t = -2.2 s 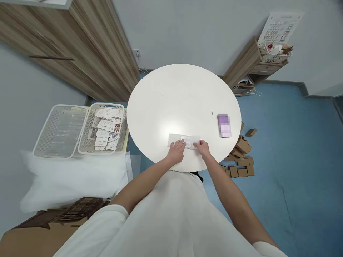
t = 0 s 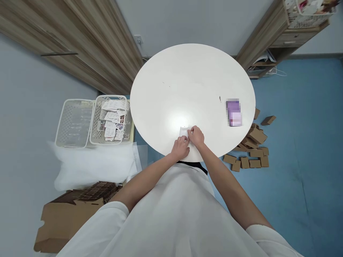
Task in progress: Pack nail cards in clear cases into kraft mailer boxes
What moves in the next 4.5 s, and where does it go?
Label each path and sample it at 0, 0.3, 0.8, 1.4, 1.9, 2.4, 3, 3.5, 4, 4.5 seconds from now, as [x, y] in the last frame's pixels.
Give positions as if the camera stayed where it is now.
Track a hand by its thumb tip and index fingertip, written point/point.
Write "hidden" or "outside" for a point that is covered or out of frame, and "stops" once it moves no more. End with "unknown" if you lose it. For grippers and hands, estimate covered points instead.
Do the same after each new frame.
white foam-wrapped nail case: [184, 133] [186, 132] [187, 134] [184, 139] [169, 132] [144, 114] [141, 111] stops
left hand: [188, 149]/[191, 140] [187, 141]/[189, 137] [189, 145]/[189, 137] [184, 143]/[183, 139] [165, 133]/[167, 130] [141, 121]/[139, 115] [142, 122]/[135, 112] [143, 132]/[135, 124] [152, 157]/[150, 149] [98, 211]/[98, 206]
right hand: [190, 131]/[191, 132] [192, 132]/[190, 130] [191, 145]/[186, 136] [191, 144]/[187, 139] [174, 135]/[172, 134] [149, 117]/[150, 113] [145, 112]/[150, 108] [156, 127]/[157, 125] [153, 148]/[152, 145] [124, 184]/[120, 178]

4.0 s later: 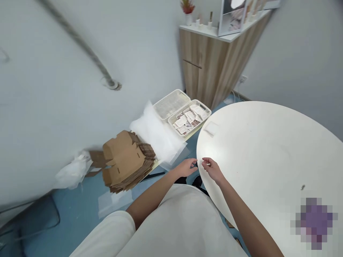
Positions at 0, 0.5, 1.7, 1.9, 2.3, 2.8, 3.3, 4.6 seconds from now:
kraft cardboard mailer box: [123, 156] [123, 156] [123, 155] [121, 156] [120, 156] [121, 156] [146, 151] [242, 179]
left hand: [198, 169]/[198, 161] [143, 164]/[144, 161] [121, 176]/[124, 177] [121, 173]/[124, 176] [110, 174]/[116, 173] [117, 182]/[122, 179] [131, 175]/[127, 165] [218, 169]/[221, 162]
right hand: [203, 163]/[202, 160] [166, 165]/[166, 158] [137, 150]/[139, 150] [129, 160]/[132, 156] [128, 172]/[133, 167] [129, 158]/[130, 150] [162, 161]/[167, 151] [258, 217]/[263, 206]

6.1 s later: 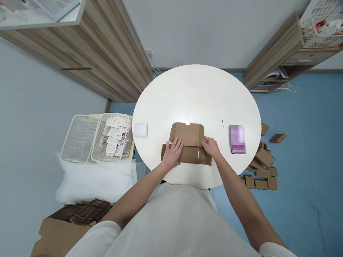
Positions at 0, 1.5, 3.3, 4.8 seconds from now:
kraft cardboard mailer box: [187, 145] [179, 156] [181, 158] [198, 144]
left hand: [180, 163]/[184, 143] [165, 171]/[164, 161] [173, 182]/[171, 157] [191, 164]/[183, 147]
right hand: [203, 143]/[200, 144] [183, 175]/[181, 156] [199, 170]/[200, 162] [208, 155]/[211, 148]

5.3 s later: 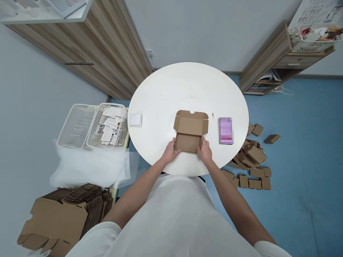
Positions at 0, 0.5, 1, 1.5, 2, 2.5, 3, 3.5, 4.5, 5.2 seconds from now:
white foam-wrapped nail case: [136, 120] [136, 120] [136, 120] [137, 120] [150, 130] [188, 140] [187, 142] [185, 145] [185, 145] hidden
kraft cardboard mailer box: [190, 133] [190, 132] [190, 132] [190, 132] [190, 132] [190, 132] [190, 132] [189, 136] [187, 147] [185, 151]
left hand: [180, 150]/[174, 137] [180, 152]/[173, 139] [142, 134]/[136, 129] [136, 124]/[133, 119] [144, 132]/[144, 128] [183, 142]/[183, 137] [188, 150]/[183, 140] [175, 130]/[173, 128] [165, 132]/[176, 136] [175, 154]/[172, 144]
right hand: [199, 147]/[203, 138] [195, 146]/[207, 138] [158, 136]/[165, 123] [138, 124]/[143, 122] [152, 135]/[156, 133] [191, 148]/[194, 147] [190, 150]/[190, 147] [205, 138]/[209, 134] [214, 142]/[199, 138] [196, 161]/[199, 148]

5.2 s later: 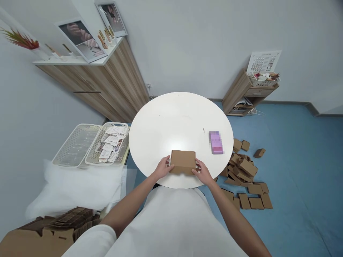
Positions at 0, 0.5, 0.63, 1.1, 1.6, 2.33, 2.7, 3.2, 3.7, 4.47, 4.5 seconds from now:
kraft cardboard mailer box: [183, 161] [183, 163] [183, 163] [177, 165] [172, 162] [170, 163] [170, 165] [171, 166] stops
left hand: [174, 164]/[171, 156] [172, 167]/[169, 159] [171, 169]/[169, 159] [167, 176]/[166, 159] [161, 161]/[162, 157] [160, 161]/[161, 154] [158, 162]/[159, 155] [158, 169]/[161, 163] [162, 175]/[161, 165] stops
right hand: [194, 170]/[195, 158] [193, 172]/[194, 161] [191, 174]/[194, 162] [185, 173]/[191, 162] [184, 163]/[184, 158] [181, 162]/[181, 160] [181, 171]/[183, 162] [182, 175]/[182, 168] [177, 183]/[185, 168] [182, 170]/[186, 160] [182, 171]/[186, 160]

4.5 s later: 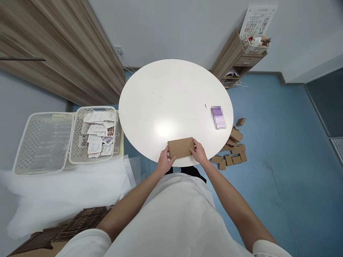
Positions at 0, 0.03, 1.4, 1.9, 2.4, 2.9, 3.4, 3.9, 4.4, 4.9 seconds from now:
kraft cardboard mailer box: [181, 148] [181, 148] [273, 138] [262, 134] hidden hidden hidden hidden hidden hidden
white nail card: hidden hidden hidden hidden hidden hidden hidden hidden [88, 169] [88, 148]
left hand: [174, 157]/[168, 146] [174, 157]/[168, 146] [266, 142]/[256, 134] [231, 152]/[223, 145] [181, 151]/[176, 145] [154, 166]/[149, 160] [140, 192]/[134, 185] [107, 192]/[104, 182] [91, 169]/[89, 163] [70, 147]/[86, 144]
right hand: [190, 149]/[193, 139] [190, 150]/[193, 139] [272, 154]/[276, 151] [236, 153]/[235, 145] [202, 147]/[199, 139] [177, 153]/[174, 149] [164, 162]/[160, 158] [130, 174]/[127, 167] [105, 161]/[106, 152] [96, 149]/[95, 145]

